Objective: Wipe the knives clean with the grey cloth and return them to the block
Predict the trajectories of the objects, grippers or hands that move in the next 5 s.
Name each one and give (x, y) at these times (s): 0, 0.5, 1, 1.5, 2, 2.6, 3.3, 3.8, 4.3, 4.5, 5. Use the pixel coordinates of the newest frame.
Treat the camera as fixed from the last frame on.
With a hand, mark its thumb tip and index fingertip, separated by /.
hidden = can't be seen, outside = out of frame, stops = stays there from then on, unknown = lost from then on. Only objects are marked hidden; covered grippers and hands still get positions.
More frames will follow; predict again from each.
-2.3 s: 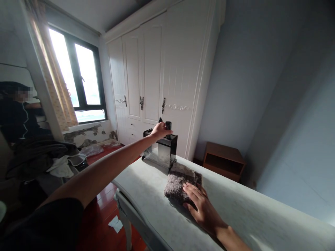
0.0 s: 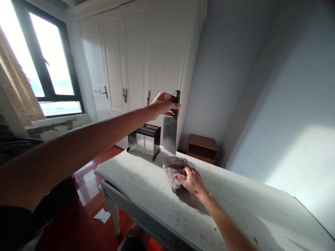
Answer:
black-handled steel cleaver: (171, 125) (187, 136) (183, 153) (196, 165) (199, 171) (202, 170) (202, 161) (201, 166) (205, 173) (204, 174) (200, 179)
fluffy grey cloth: (176, 174) (193, 181) (197, 184) (200, 183) (200, 186) (204, 182) (214, 180) (225, 176) (228, 178) (230, 180) (221, 179)
left hand: (183, 108)/(178, 105) (186, 121)/(179, 117) (186, 150)/(178, 147) (191, 167)/(182, 161) (190, 179)/(184, 173) (193, 189)/(192, 185) (197, 181)/(193, 179) (196, 182)/(193, 184) (198, 189)/(196, 187) stops
right hand: (176, 175)/(182, 175) (196, 189)/(204, 173) (203, 181)/(207, 181) (212, 176)/(207, 174) (213, 176)/(212, 178) (220, 170)/(210, 167) (220, 172)/(219, 169) (232, 170)/(234, 166) (216, 173)/(224, 160) (218, 172)/(223, 160) (202, 175)/(199, 163)

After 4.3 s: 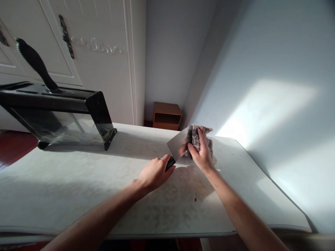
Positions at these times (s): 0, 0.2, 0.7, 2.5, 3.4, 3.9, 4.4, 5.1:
black-handled steel cleaver: (177, 146) (177, 147) (173, 154) (175, 143) (177, 148) (172, 142) (168, 135) (178, 139)
fluffy grey cloth: (200, 144) (201, 145) (195, 148) (204, 152) (204, 153) hidden hidden (195, 155)
left hand: (173, 167)/(171, 164) (173, 167)/(170, 164) (172, 166)/(170, 162) (164, 162)/(161, 164) (162, 167)/(161, 166) (161, 162)/(160, 161) (167, 156)/(161, 158) (176, 163)/(170, 163)
right hand: (190, 143)/(198, 128) (192, 142)/(197, 128) (176, 151)/(172, 139) (205, 136)/(206, 135) (205, 136)/(197, 135) unknown

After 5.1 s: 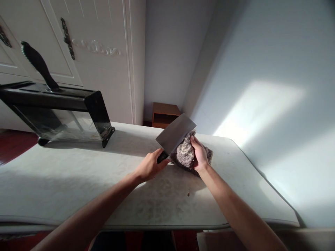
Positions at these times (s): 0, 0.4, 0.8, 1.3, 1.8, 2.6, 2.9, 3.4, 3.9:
black-handled steel cleaver: (173, 137) (172, 134) (174, 131) (176, 131) (177, 130) (174, 132) (177, 133) (177, 132) (181, 140)
fluffy grey cloth: (189, 153) (187, 156) (185, 157) (185, 158) (186, 158) (186, 157) (187, 158) (187, 157) (182, 162)
left hand: (170, 160)/(165, 160) (170, 160)/(167, 157) (167, 159)/(165, 156) (166, 159)/(164, 159) (172, 160)/(164, 164) (168, 157)/(162, 163) (167, 159)/(161, 165) (167, 157)/(161, 163) (159, 153)/(155, 153)
right hand: (190, 137)/(188, 137) (177, 145)/(175, 146) (170, 152)/(169, 154) (171, 152)/(170, 152) (174, 149)/(174, 150) (175, 149)/(176, 148) (174, 154)/(169, 151) (174, 155)/(170, 155) (182, 145)/(183, 144)

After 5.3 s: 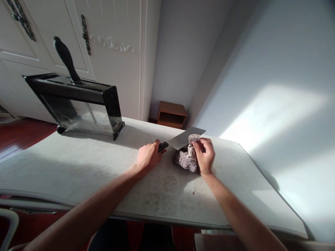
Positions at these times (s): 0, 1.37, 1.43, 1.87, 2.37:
black-handled steel cleaver: (182, 139) (181, 132) (180, 132) (175, 128) (174, 128)
fluffy grey cloth: (188, 155) (196, 150) stops
left hand: (164, 149)/(158, 149) (163, 147)/(160, 147) (161, 147)/(160, 146) (165, 145)/(161, 143) (167, 144)/(161, 142)
right hand: (194, 142)/(195, 142) (210, 135)/(206, 136) (208, 135)/(204, 136) (203, 136)/(198, 136) (189, 146)/(192, 138)

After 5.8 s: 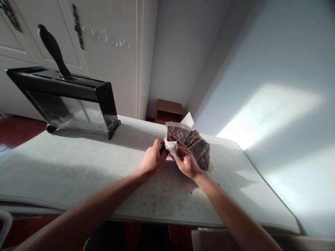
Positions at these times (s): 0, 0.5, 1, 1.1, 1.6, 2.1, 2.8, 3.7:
black-handled steel cleaver: (181, 128) (178, 140) (181, 138) (181, 138) (179, 136) (174, 128) (179, 135) (180, 137)
fluffy grey cloth: (188, 143) (191, 142) (195, 143) (195, 143) (192, 147) (189, 150) (191, 149) (194, 147)
left hand: (167, 149)/(164, 148) (170, 150)/(167, 149) (171, 151)/(168, 150) (171, 151)/(168, 150) (170, 147)/(166, 147) (166, 140)/(161, 143) (169, 145)/(164, 146) (167, 146)/(158, 152)
right hand: (171, 154)/(165, 144) (183, 141)/(180, 133) (200, 134)/(199, 133) (200, 134)/(200, 133) (196, 135)/(194, 136) (189, 139)/(187, 139) (194, 137)/(194, 137) (202, 137)/(201, 137)

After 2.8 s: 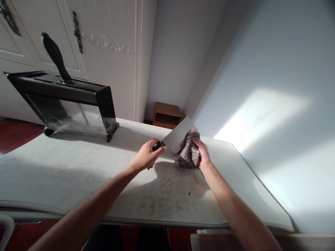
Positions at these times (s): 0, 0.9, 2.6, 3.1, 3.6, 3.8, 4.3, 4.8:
black-handled steel cleaver: (176, 137) (178, 139) (149, 117) (162, 117) (179, 128) (183, 128) (195, 131) hidden
fluffy grey cloth: (188, 151) (192, 149) (187, 152) (177, 154) (177, 159) (178, 160) (179, 154) hidden
left hand: (167, 147)/(162, 148) (165, 148)/(157, 154) (155, 134)/(147, 137) (160, 140)/(157, 136) (170, 149)/(171, 143) (170, 152)/(173, 143) (163, 151)/(159, 136) (165, 151)/(168, 147)
right hand: (192, 139)/(191, 139) (199, 139)/(198, 138) (191, 139)/(190, 139) (184, 138)/(178, 140) (174, 143)/(172, 142) (173, 144)/(170, 143) (181, 139)/(178, 141) unknown

